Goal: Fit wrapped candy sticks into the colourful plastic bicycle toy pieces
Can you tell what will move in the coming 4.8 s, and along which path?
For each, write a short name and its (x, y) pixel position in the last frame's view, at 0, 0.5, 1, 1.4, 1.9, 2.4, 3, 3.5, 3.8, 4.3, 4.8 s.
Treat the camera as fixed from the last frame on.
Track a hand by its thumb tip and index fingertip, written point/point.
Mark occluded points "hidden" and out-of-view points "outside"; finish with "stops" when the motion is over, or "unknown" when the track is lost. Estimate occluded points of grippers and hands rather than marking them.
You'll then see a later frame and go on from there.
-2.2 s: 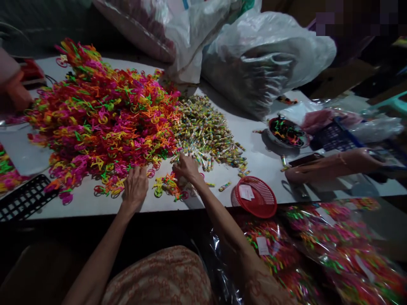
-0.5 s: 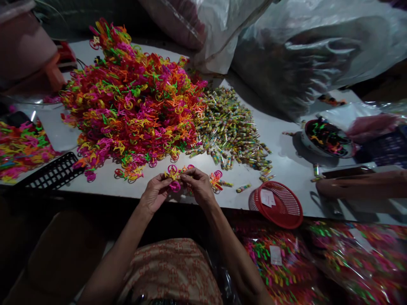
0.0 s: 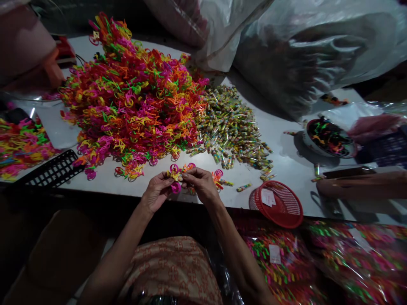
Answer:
yellow toy bicycle with magenta wheels: (176, 179) (179, 181) (195, 185) (195, 185) (195, 185) hidden hidden hidden hidden hidden hidden
yellow toy bicycle with pink wheel and green trim: hidden hidden hidden (169, 151) (162, 159) (162, 165) (161, 173) (164, 177) (164, 178) (168, 176) (167, 179)
wrapped candy stick: hidden hidden (203, 154) (197, 155) (186, 159) (177, 161) (173, 168) (170, 171) (170, 173) (174, 170) (174, 172)
left hand: (175, 179)/(171, 174) (182, 183)/(177, 180) (176, 155)/(182, 158) (176, 153)/(167, 153) (167, 158)/(159, 155) unknown
right hand: (182, 174)/(184, 176) (185, 178)/(187, 180) (205, 156)/(199, 153) (198, 152)/(191, 149) (189, 155)/(190, 154) (179, 160)/(182, 159) (173, 168)/(172, 169) (173, 168)/(172, 167) (169, 173)/(167, 173) (174, 169)/(173, 169) (175, 171)/(174, 171)

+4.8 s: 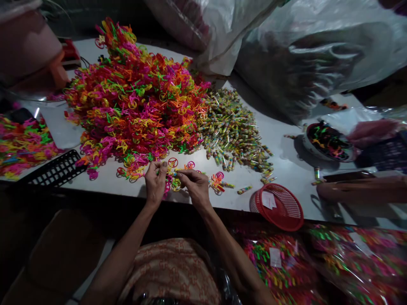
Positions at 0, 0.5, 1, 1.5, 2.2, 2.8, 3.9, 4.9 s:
yellow toy bicycle with pink wheel and green trim: (170, 180) (171, 186) (171, 183) (160, 168) (171, 171) (181, 180) (182, 181) (209, 172)
wrapped candy stick: (176, 173) (180, 174) (184, 171) hidden hidden hidden hidden hidden
wrapped candy stick: hidden hidden hidden hidden (179, 170) (189, 177) (191, 182) hidden
left hand: (168, 161)/(165, 169) (174, 166)/(169, 173) (176, 168)/(175, 169) (156, 148)/(157, 155) (173, 162)/(172, 161) (182, 182)/(182, 173) (184, 185)/(179, 178) (147, 168)/(149, 162)
right hand: (178, 173)/(177, 172) (179, 175)/(178, 173) (186, 171)/(184, 170) (218, 159)/(215, 156) (176, 174)/(175, 167) (187, 180)/(185, 177) (186, 189)/(183, 188) (216, 179)/(213, 177)

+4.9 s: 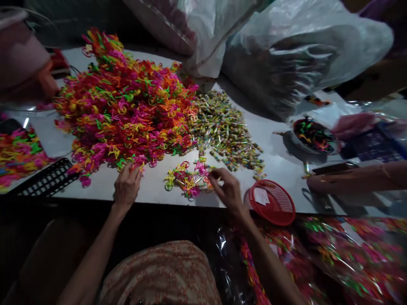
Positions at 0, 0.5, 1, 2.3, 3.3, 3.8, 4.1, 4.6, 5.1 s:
orange toy bicycle with red wheels: (135, 166) (129, 168) (150, 176) (163, 187) (159, 180) (157, 177) (161, 177) (170, 180) (171, 181)
wrapped candy stick: hidden hidden hidden hidden hidden hidden (213, 149) (178, 175) (179, 178)
left hand: (141, 172)/(142, 166) (126, 161)/(129, 167) (146, 165)/(147, 166) (162, 184)/(160, 183) unknown
right hand: (209, 178)/(206, 177) (176, 171)/(174, 169) (152, 176)/(155, 173) (167, 181)/(168, 188) (219, 161)/(215, 162) (220, 157)/(218, 158) (208, 151)/(207, 153) (178, 175)/(179, 184) (179, 179)/(180, 176)

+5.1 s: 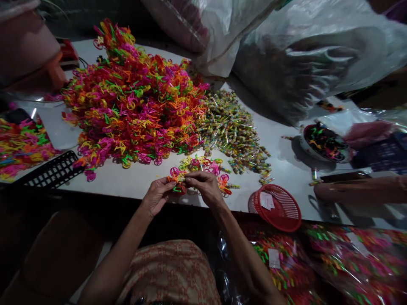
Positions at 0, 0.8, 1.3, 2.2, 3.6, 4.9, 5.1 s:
pink and orange toy bicycle with yellow wheel: hidden hidden hidden (145, 164) (165, 176) (160, 185) (161, 177)
wrapped candy stick: hidden hidden hidden (174, 174) hidden hidden (184, 162)
left hand: (179, 182)/(180, 180) (182, 182)/(180, 180) (159, 162)/(159, 160) (151, 160)/(148, 158) (168, 178)/(166, 175) (169, 178)/(166, 181) (162, 175)/(158, 176)
right hand: (185, 179)/(186, 176) (190, 176)/(187, 175) (209, 152)/(210, 148) (174, 173)/(176, 172) (168, 172)/(168, 171) (161, 168)/(160, 169) (180, 163)/(180, 165)

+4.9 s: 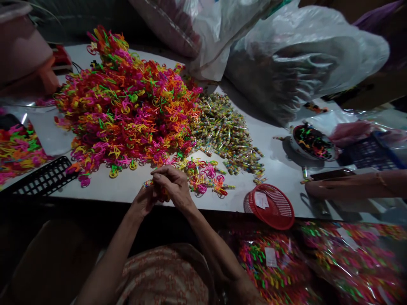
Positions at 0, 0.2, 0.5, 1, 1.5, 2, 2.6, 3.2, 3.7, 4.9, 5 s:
pink and orange toy bicycle with yellow wheel: (156, 188) (157, 180) (164, 183) (166, 185) (168, 189) (172, 186) (180, 178) hidden hidden hidden hidden
green toy bicycle with pink wheels: hidden hidden hidden hidden hidden hidden hidden (163, 179) (149, 177) (166, 185) (168, 187)
wrapped candy stick: hidden (180, 165) (175, 175) (174, 183) (175, 186) (180, 186) (194, 174) hidden hidden hidden hidden
left hand: (165, 181)/(163, 184) (158, 178)/(155, 179) (162, 182)/(162, 183) (167, 187)/(170, 185) (170, 193)/(173, 191) (173, 191)/(173, 191) (178, 181)/(175, 170) (169, 181)/(164, 174) (159, 182)/(156, 179) (169, 184)/(169, 181) (171, 186)/(171, 183)
right hand: (157, 171)/(156, 173) (176, 165)/(176, 167) (175, 174)/(176, 176) (175, 178)/(175, 184) (174, 181)/(177, 189) (179, 183)/(180, 190) (194, 173)/(191, 176) (217, 166)/(216, 164) (230, 168)/(228, 163) (180, 175)/(186, 179) (180, 175)/(187, 180)

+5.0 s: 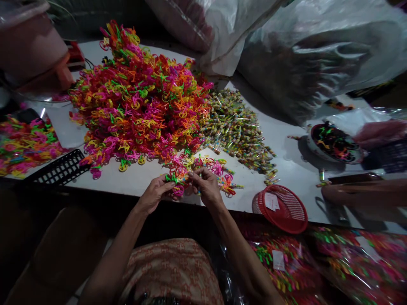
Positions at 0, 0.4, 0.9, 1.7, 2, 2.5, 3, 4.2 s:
green toy bicycle with pink wheels: (176, 183) (180, 188) (196, 176) (201, 169) hidden hidden hidden hidden
pink toy bicycle: hidden hidden hidden hidden hidden (172, 160) (179, 197) (185, 191)
wrapped candy stick: (188, 175) (190, 182) (210, 173) hidden hidden hidden hidden hidden
wrapped candy stick: hidden hidden hidden hidden hidden (206, 166) (215, 166) (194, 180)
left hand: (179, 182)/(179, 179) (183, 188)/(184, 186) (196, 175)/(193, 182) (178, 160)/(180, 160) (178, 156)/(177, 158) (176, 153)/(170, 152) (181, 194)/(176, 190) (189, 189)/(184, 188)
right hand: (189, 172)/(194, 177) (192, 176)/(197, 183) (210, 167)/(214, 173) (218, 163)/(213, 165) (209, 166)/(202, 164) (208, 160)/(205, 157) (215, 168)/(211, 167) (199, 182)/(197, 180)

